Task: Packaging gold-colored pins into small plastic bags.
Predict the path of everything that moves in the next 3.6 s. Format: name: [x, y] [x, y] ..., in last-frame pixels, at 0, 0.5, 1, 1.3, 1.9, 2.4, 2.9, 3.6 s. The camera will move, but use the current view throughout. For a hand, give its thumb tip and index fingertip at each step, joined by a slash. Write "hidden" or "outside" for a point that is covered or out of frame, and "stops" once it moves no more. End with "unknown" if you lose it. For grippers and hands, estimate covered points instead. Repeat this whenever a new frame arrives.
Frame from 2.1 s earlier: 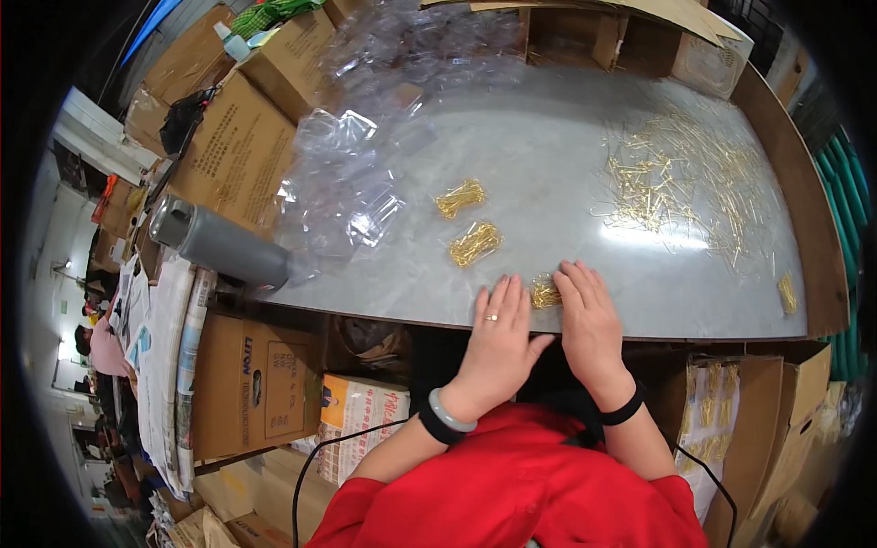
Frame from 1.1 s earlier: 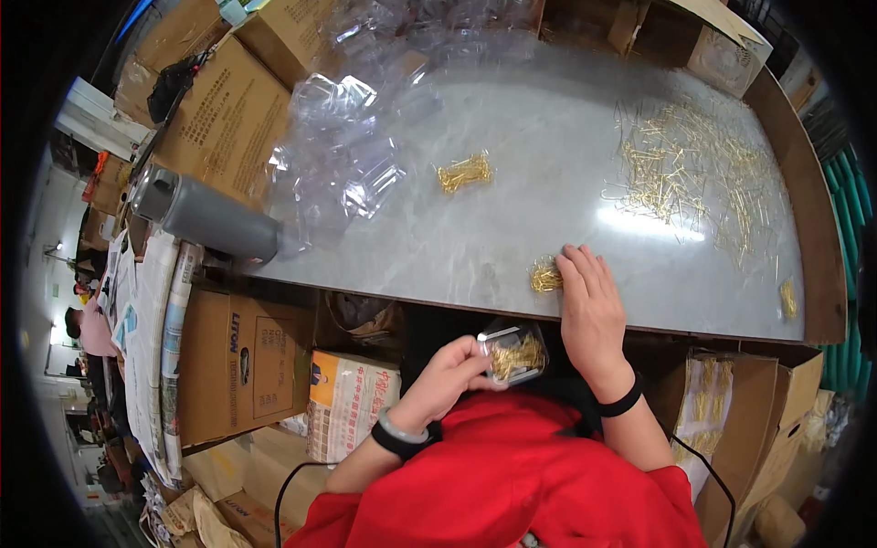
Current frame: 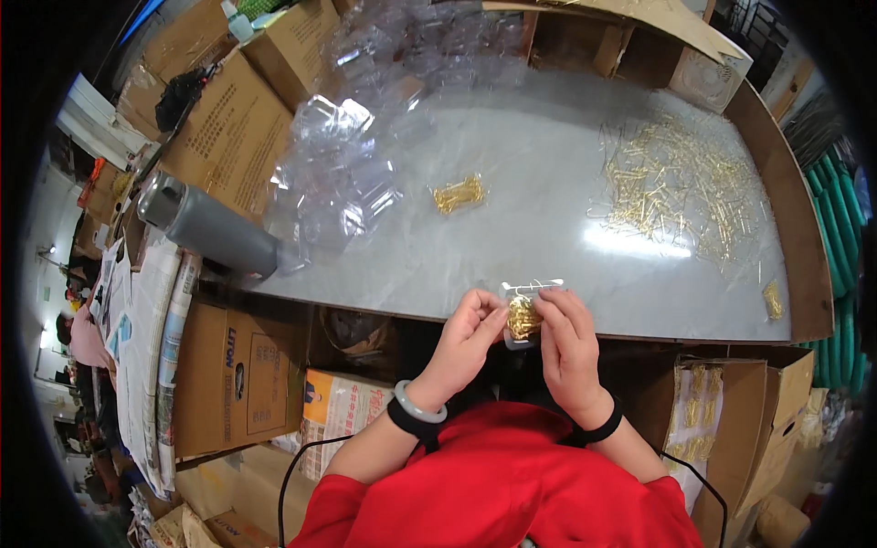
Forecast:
clear plastic tray of gold pins: [525, 315] [532, 296] [548, 301] [548, 297] [540, 287] stops
left hand: [500, 310]/[504, 314] [523, 297]/[522, 263] [541, 310]/[534, 270] [536, 309]/[535, 273] [535, 305]/[527, 267] [535, 305]/[526, 267] [529, 304]/[527, 270] [528, 303]/[528, 273]
right hand: [544, 325]/[537, 302] [541, 310]/[540, 274] [560, 315]/[575, 275] [554, 316]/[565, 263] [573, 291]/[573, 268] [567, 288]/[562, 262] [567, 283]/[559, 266] [560, 280]/[558, 270]

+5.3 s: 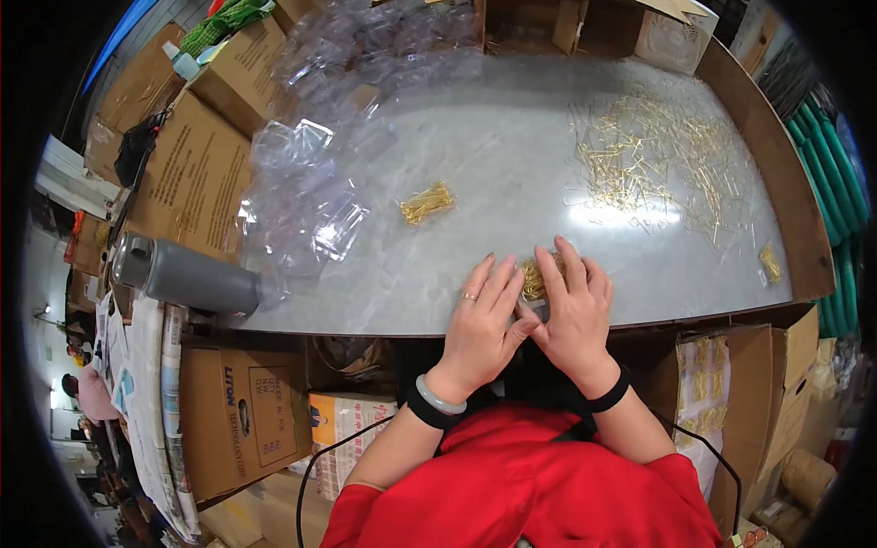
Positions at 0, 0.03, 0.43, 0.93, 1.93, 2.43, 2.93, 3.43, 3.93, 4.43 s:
clear plastic tray of gold pins: [540, 278] [540, 277] [563, 277] [564, 272] [542, 281] [536, 294] [536, 290] [538, 289] [550, 288] [556, 282]
left hand: [537, 320]/[519, 270] [539, 319]/[520, 268] [552, 332]/[512, 255] [553, 320]/[527, 258] [525, 299]/[510, 259] [551, 320]/[516, 253] [547, 331]/[517, 261] [538, 323]/[521, 255] [545, 325]/[518, 251] [543, 354]/[519, 252]
right hand: [528, 301]/[541, 253] [528, 301]/[542, 253] [542, 298]/[561, 249] [597, 263]/[596, 232] [575, 281]/[582, 258] [572, 303]/[578, 303] [565, 283]/[564, 257] [541, 285]/[543, 250] [536, 298]/[558, 248] [534, 293]/[560, 244]

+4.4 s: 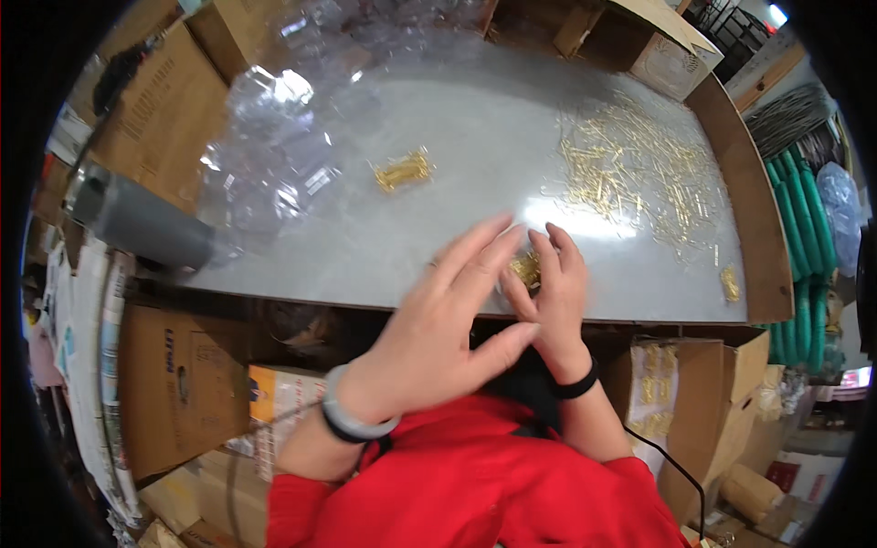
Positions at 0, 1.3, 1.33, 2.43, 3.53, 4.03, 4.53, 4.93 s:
clear plastic tray of gold pins: [529, 270] [575, 256] [577, 257] [549, 271] [540, 277] [543, 274] [529, 267] [523, 267]
left hand: [520, 337]/[513, 225] [545, 527]/[587, 502] [544, 525]/[584, 501] [542, 296]/[542, 241] [537, 300]/[534, 255] [539, 303]/[538, 249] [514, 279]/[520, 213] [480, 227]/[500, 200]
right hand: [504, 277]/[538, 232] [544, 274]/[568, 230] [540, 275]/[563, 232] [577, 277]/[582, 269] [568, 286]/[579, 245] [553, 282]/[567, 248] [532, 272]/[551, 239] [510, 270]/[542, 235]

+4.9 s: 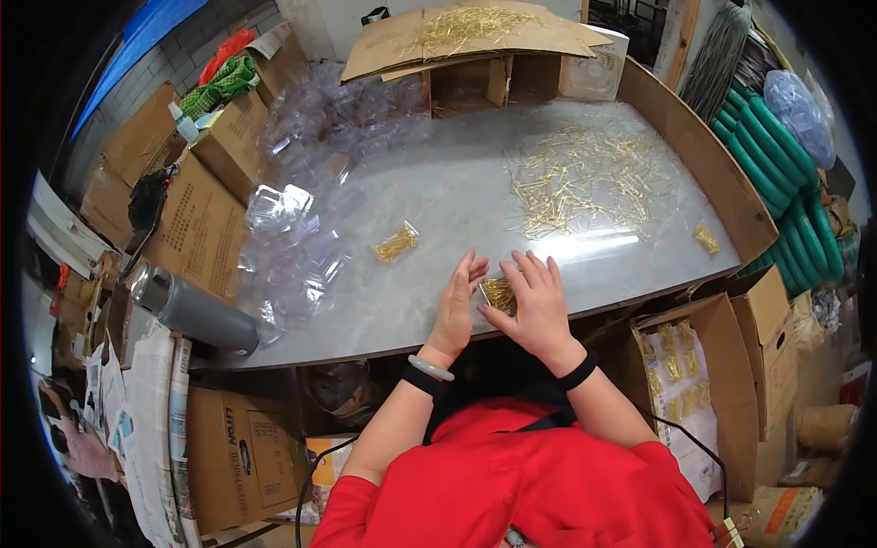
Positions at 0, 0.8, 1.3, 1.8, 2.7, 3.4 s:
clear plastic tray of gold pins: [502, 293] [519, 293] [519, 299] stops
left hand: [455, 273]/[471, 250] [520, 316]/[507, 273] [520, 319]/[511, 280] [515, 322]/[515, 287] stops
right hand: [493, 299]/[508, 264] [534, 305]/[537, 262] [530, 305]/[534, 270] [531, 307]/[533, 278] [554, 309]/[549, 296] [533, 303]/[535, 274]

